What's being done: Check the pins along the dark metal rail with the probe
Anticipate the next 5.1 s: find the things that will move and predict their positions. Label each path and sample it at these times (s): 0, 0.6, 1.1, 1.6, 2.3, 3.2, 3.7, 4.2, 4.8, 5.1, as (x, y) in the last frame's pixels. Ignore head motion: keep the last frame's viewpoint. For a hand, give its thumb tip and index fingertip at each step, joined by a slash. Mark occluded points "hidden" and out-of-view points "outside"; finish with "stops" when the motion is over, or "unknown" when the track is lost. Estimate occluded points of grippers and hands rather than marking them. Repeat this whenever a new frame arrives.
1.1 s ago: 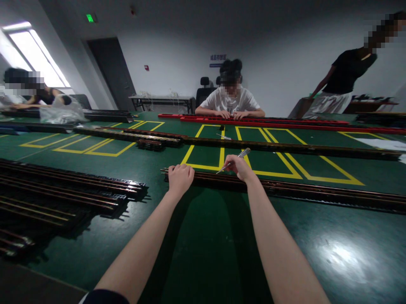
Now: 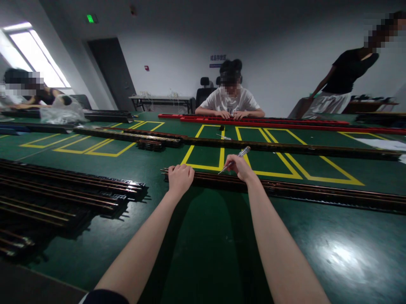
silver pen-shaped probe: (234, 160) (234, 160) (234, 160) (234, 160) (234, 160) (234, 161) (234, 160) (231, 160) (215, 162) (218, 162)
long dark metal rail with copper strips: (289, 190) (289, 190) (289, 190) (289, 190) (289, 190) (289, 190) (289, 190) (286, 190) (266, 188) (266, 188)
left hand: (192, 167)/(191, 175) (192, 167)/(192, 175) (192, 167)/(191, 174) (192, 167)/(191, 175) (192, 167)/(192, 175) (197, 168)/(196, 174) (210, 171)/(208, 175) (206, 167)/(203, 175) (183, 165)/(185, 174) (187, 168)/(187, 174)
right hand: (226, 161)/(229, 164) (226, 160)/(229, 164) (226, 160)/(229, 164) (226, 161)/(229, 164) (226, 161)/(229, 164) (226, 160)/(229, 164) (226, 160)/(229, 164) (222, 160)/(225, 164) (207, 160)/(207, 167) (211, 159)/(210, 166)

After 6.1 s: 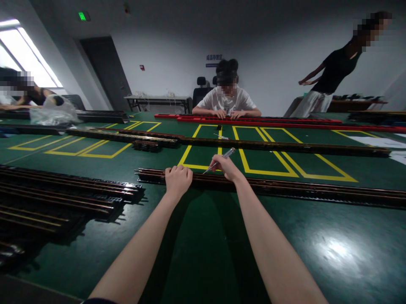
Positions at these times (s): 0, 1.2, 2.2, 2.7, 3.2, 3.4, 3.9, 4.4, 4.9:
silver pen-shaped probe: (219, 161) (224, 161) (228, 160) (229, 159) (217, 160) (216, 162) (217, 163) (219, 162) (224, 161)
long dark metal rail with copper strips: (262, 187) (262, 187) (262, 187) (261, 187) (252, 185) stops
left hand: (189, 169)/(189, 176) (190, 169)/(189, 176) (189, 169)/(190, 176) (189, 169)/(188, 176) (176, 168)/(177, 175) (175, 168)/(176, 175) (190, 170)/(190, 177) stops
right hand: (211, 158)/(213, 165) (214, 157)/(217, 166) (218, 157)/(222, 165) (218, 156)/(223, 165) (205, 158)/(209, 165) (204, 159)/(209, 166) (207, 159)/(210, 167) (209, 158)/(212, 166) (214, 157)/(217, 166)

